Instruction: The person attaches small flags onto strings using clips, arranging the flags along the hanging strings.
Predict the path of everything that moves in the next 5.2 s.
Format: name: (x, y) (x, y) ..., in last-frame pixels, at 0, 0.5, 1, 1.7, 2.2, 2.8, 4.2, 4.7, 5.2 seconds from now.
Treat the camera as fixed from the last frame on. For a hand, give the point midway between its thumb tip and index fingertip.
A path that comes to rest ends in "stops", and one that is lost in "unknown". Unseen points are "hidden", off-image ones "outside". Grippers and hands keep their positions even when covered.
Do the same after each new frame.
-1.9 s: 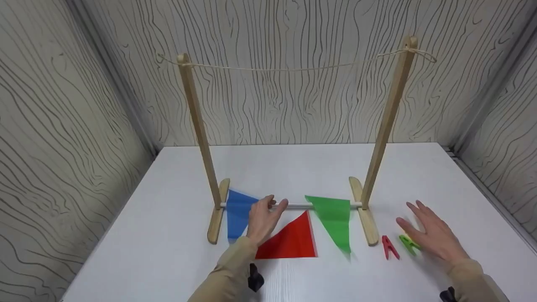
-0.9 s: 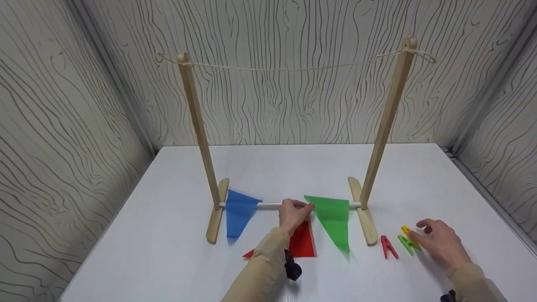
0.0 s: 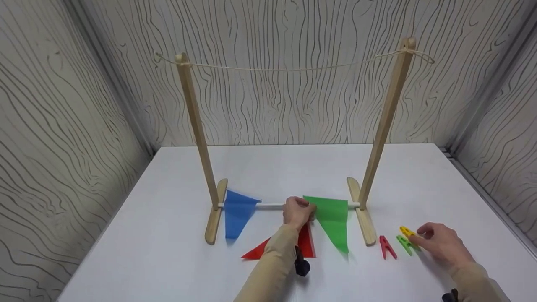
green triangular flag: (333, 216) (333, 217) (331, 217) (323, 216) (319, 211) (315, 201) (318, 185) (321, 169) (331, 152)
yellow clothespin: (409, 234) (409, 234) (410, 233) (406, 223) (404, 216) (399, 206) (394, 170) (398, 151) (403, 126)
left hand: (318, 213) (318, 211) (318, 207) (317, 203) (313, 197) (311, 191) (311, 166) (312, 157) (316, 146)
right hand: (419, 243) (418, 245) (417, 244) (413, 234) (411, 227) (407, 215) (408, 178) (414, 158) (419, 132)

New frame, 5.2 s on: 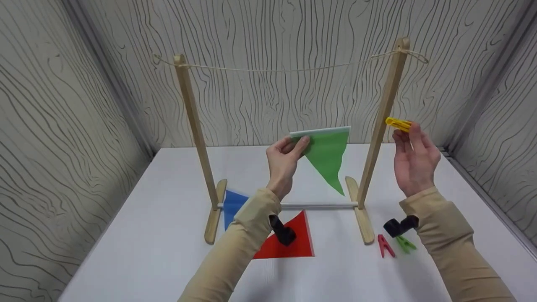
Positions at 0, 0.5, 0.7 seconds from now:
green triangular flag: (328, 151) (335, 141) (338, 135)
yellow clothespin: (399, 125) (399, 105) (403, 96)
left hand: (314, 145) (317, 135) (319, 128)
right hand: (415, 132) (417, 113) (421, 102)

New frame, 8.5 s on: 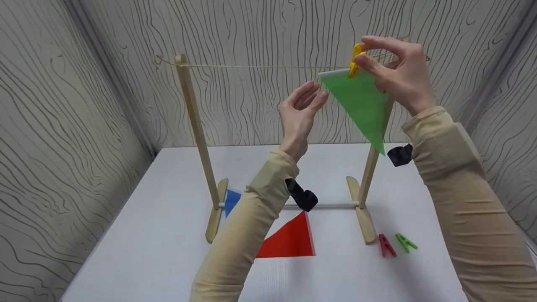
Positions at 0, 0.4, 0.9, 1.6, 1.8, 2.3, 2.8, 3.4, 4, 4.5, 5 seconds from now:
green clothespin: (405, 242) (405, 242) (405, 242) (405, 242) (405, 242) (405, 242) (405, 242) (405, 242) (403, 240) (404, 239) (402, 232)
left hand: (327, 96) (318, 115) (311, 152) (312, 198) (312, 208) (310, 220) (308, 225) (307, 226) (307, 226) (307, 222) (305, 218)
right hand: (365, 58) (373, 62) (384, 92) (387, 150) (387, 163) (395, 185) (405, 206) (409, 236) (412, 250) (413, 251) (411, 244)

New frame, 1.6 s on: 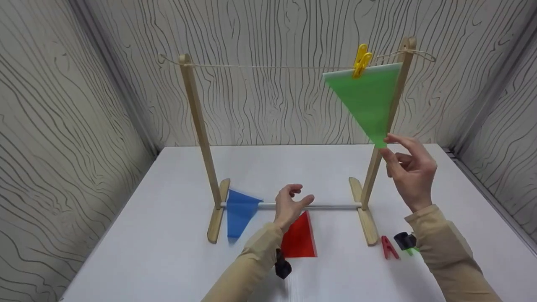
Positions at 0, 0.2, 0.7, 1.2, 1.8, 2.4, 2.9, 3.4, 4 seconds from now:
red triangular flag: (296, 242) (296, 242) (296, 242) (296, 242) (296, 242) (297, 242) (290, 240) (291, 236) (292, 230)
green clothespin: (410, 250) (410, 250) (410, 250) (410, 250) (410, 250) (407, 242) (407, 242) (405, 235) (401, 229)
left hand: (314, 199) (314, 209) (312, 221) (310, 226) (309, 227) (309, 227) (309, 223) (307, 219) (303, 211)
right hand: (390, 151) (391, 164) (399, 186) (408, 208) (412, 238) (414, 253) (416, 254) (413, 246) (408, 239)

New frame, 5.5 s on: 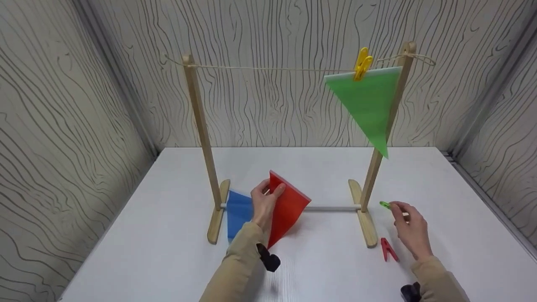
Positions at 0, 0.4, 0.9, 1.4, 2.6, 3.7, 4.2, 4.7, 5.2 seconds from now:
red triangular flag: (284, 206) (284, 199) (285, 190) (287, 180) (287, 155) (291, 133) (287, 121) (291, 119) (291, 111)
green clothespin: (387, 205) (384, 200) (379, 197) (379, 188) (374, 149) (355, 106) (343, 87) (336, 75) (324, 65)
left hand: (285, 190) (284, 183) (281, 175) (281, 167) (274, 144) (274, 123) (273, 113) (274, 105) (275, 101)
right hand: (398, 211) (393, 205) (393, 202) (394, 194) (390, 155) (372, 109) (359, 89) (349, 76) (335, 67)

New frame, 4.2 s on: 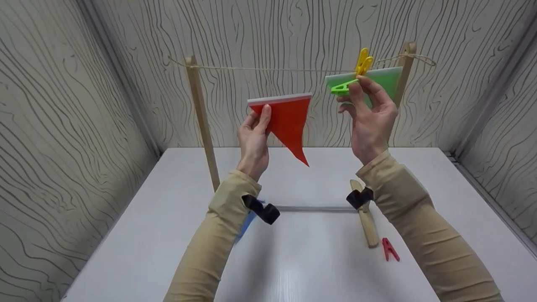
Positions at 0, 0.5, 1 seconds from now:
green clothespin: (344, 87) (336, 75) (325, 65)
left hand: (274, 113) (275, 105) (277, 101)
right hand: (360, 90) (349, 76) (336, 67)

